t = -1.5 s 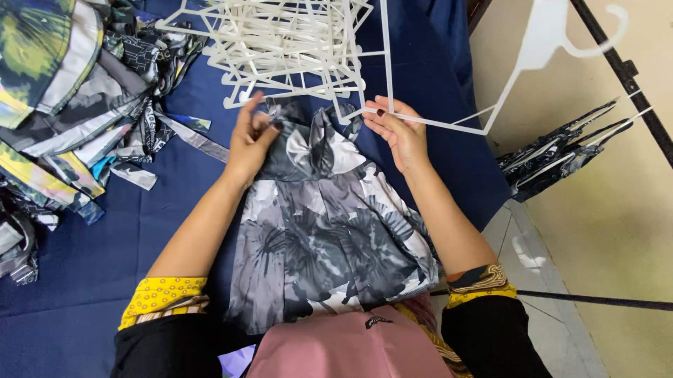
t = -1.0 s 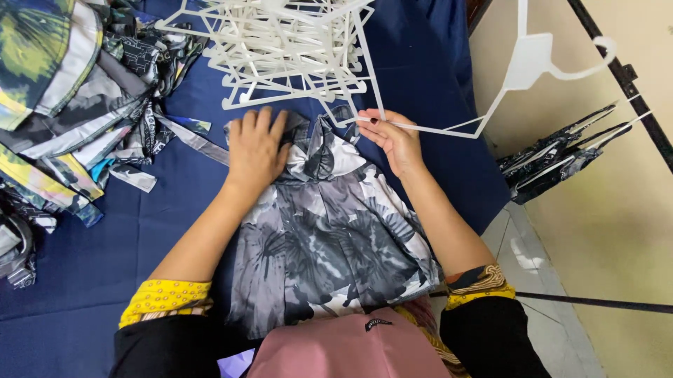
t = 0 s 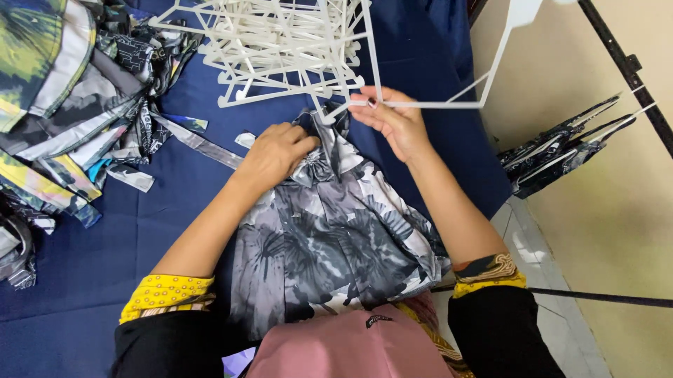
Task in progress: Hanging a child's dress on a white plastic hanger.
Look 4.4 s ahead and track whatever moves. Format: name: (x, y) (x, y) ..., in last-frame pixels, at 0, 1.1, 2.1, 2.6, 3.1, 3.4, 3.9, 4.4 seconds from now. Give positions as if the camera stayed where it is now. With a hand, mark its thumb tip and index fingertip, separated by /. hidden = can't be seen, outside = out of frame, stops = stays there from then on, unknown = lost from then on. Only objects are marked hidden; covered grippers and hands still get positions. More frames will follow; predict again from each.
grey floral child's dress: (328, 225) (327, 228) (325, 229) (318, 224) (315, 224) (314, 222) (324, 226) (328, 228)
white plastic hanger: (433, 47) (359, 61) (361, 67) (358, 66) (347, 69) (345, 72) (359, 73) (367, 69)
left hand: (309, 148)/(312, 144) (269, 145)/(269, 137) (252, 125)/(256, 123) (230, 116)/(233, 114) (230, 121)/(238, 115) (212, 114)/(217, 111) (265, 182)/(264, 161) (279, 174)/(280, 164)
right hand: (373, 103)/(363, 91) (363, 135)/(355, 128) (363, 134)/(353, 127) (361, 132)/(352, 125) (351, 132)/(342, 125) (356, 149)/(349, 143) (378, 147)/(367, 143) (389, 135)/(377, 134)

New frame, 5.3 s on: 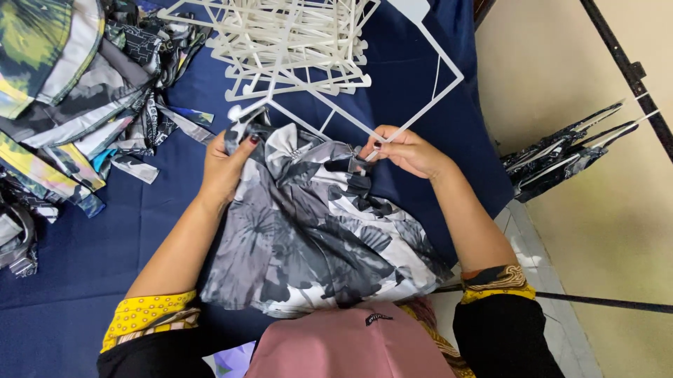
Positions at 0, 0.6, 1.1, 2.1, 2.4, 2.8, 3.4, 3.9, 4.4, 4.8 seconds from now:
white plastic hanger: (363, 69) (368, 71) (376, 68) (371, 71) (370, 67) (376, 64) (370, 62) (377, 64) (373, 67) (341, 77)
left hand: (258, 139)/(250, 141) (232, 126)/(231, 115) (265, 129)/(263, 125) (229, 119)/(227, 109) (227, 118)/(226, 108) (229, 122)/(224, 109) (238, 121)/(229, 114) (250, 126)/(240, 113) (251, 126)/(244, 121) (258, 101)/(248, 95)
right hand: (377, 145)/(369, 144) (385, 139)/(371, 133) (384, 137)/(371, 130) (381, 143)/(367, 138) (380, 142)/(368, 137) (382, 141)/(370, 136) (385, 138)/(370, 133) (387, 137)/(372, 131) (388, 143)/(374, 138) (373, 155)/(359, 146)

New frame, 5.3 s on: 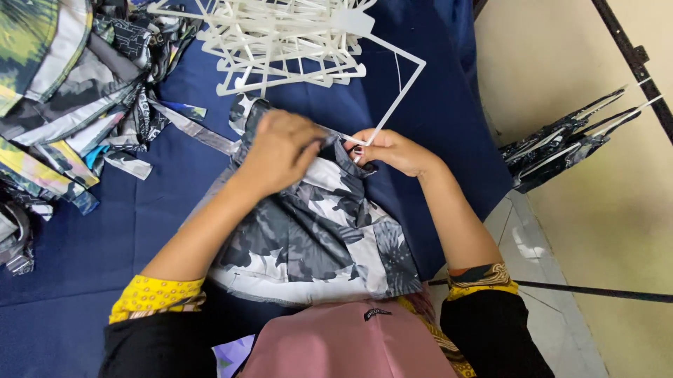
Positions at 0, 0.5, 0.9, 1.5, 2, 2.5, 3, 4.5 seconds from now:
grey floral child's dress: (307, 220) (310, 216) (325, 214) (330, 218) (324, 222) (323, 228) (328, 223) (330, 228)
white plastic hanger: (328, 82) (322, 90) (327, 85) (330, 92) (333, 92) (339, 100) (340, 98) (341, 107)
left hand: (314, 145)/(320, 128) (323, 137)/(323, 122) (332, 68)/(341, 34) (318, 52)/(326, 26) (306, 34)/(324, 9) (304, 38)/(327, 13) (331, 32)/(336, 3) (358, 37)/(341, 20)
right hand: (358, 151)/(347, 146) (379, 166)/(371, 157) (381, 156)/(373, 145) (388, 153)/(379, 144) (418, 128)/(426, 105) (430, 129)/(448, 70) (427, 115)/(418, 91) (430, 74)/(421, 49)

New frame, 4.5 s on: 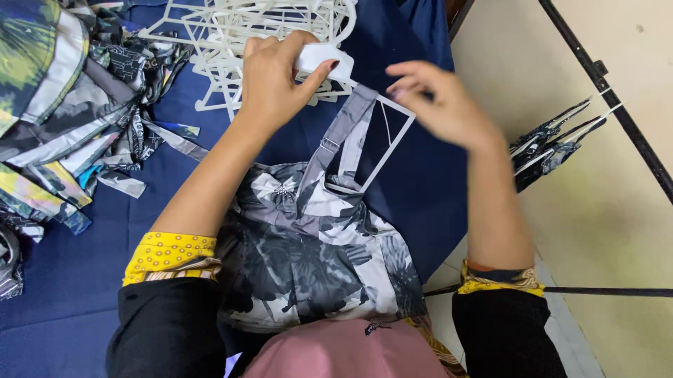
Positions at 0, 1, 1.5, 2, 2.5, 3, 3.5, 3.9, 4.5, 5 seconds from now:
grey floral child's dress: (313, 244) (306, 236) (309, 236) (310, 236) (311, 238) (304, 231) (297, 228) (302, 238) (296, 229) (297, 236)
white plastic hanger: (321, 126) (336, 119) (339, 119) (342, 122) (345, 119) (346, 119) (335, 128) (339, 132) stops
left hand: (333, 61)/(317, 47) (234, 147)/(239, 142) (253, 172)/(259, 150) (259, 175)/(259, 165) (259, 189)/(264, 171) (236, 158)/(234, 143) (241, 117)/(244, 110) (249, 182)/(254, 170) (250, 125)/(251, 118) (240, 161)/(243, 145)
right hand: (402, 94)/(393, 71) (385, 101)/(385, 105) (387, 102)/(385, 107) (394, 102)/(395, 107) (399, 101)/(401, 104) (399, 103)/(392, 106) (376, 113)/(371, 119) (384, 115)/(376, 121) (385, 115)/(376, 120) (388, 119)/(382, 123)

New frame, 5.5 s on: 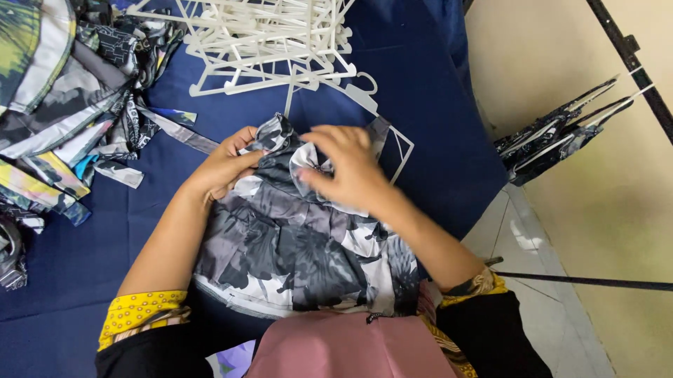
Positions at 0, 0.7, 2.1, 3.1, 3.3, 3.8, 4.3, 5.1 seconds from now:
white plastic hanger: (342, 134) (342, 134) (342, 134) (342, 134) (342, 134) (351, 140) (353, 142) (359, 144)
left hand: (264, 155)/(264, 143) (271, 170)/(274, 157) (264, 145)/(259, 132) (278, 180)/(267, 169) (280, 180)/(265, 166) (256, 183)/(249, 179) (260, 187)/(246, 185) (239, 205)/(231, 203)
right hand: (303, 173)/(305, 139) (278, 217)/(289, 204) (286, 209)/(290, 210) (306, 152)/(307, 123) (317, 145)/(321, 128) (325, 143)/(321, 138) (317, 154)/(307, 141) (314, 150)/(306, 147)

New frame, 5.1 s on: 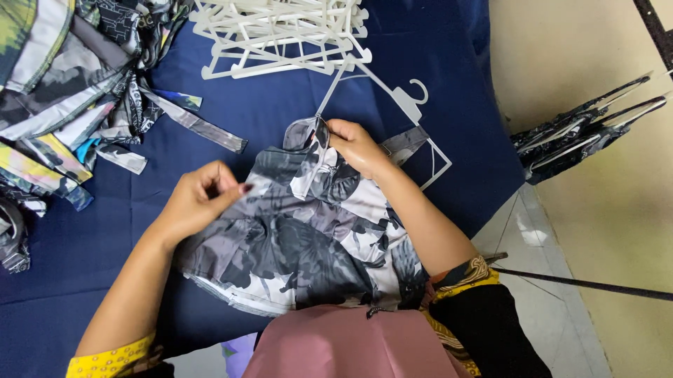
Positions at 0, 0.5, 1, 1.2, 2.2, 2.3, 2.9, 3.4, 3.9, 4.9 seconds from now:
white plastic hanger: (376, 134) (382, 136) (381, 148) (377, 147) (376, 138) (375, 137) (372, 140) (372, 135) stops
left hand: (245, 192)/(237, 189) (248, 187)/(245, 195) (249, 197)/(252, 197) (274, 167)/(269, 164) (281, 85)/(285, 63) (296, 90)/(309, 53) (284, 140)/(291, 139) (291, 150)/(297, 138) (288, 148)/(294, 136) (285, 171)/(273, 123)
right hand: (323, 137)/(316, 133) (327, 138)/(319, 138) (330, 127)/(324, 131) (328, 127)/(321, 130) (322, 137)/(312, 134) (319, 138)/(312, 137) (329, 122)/(321, 125) (329, 107)/(328, 110) (341, 87)/(343, 69) (289, 148)/(285, 135)

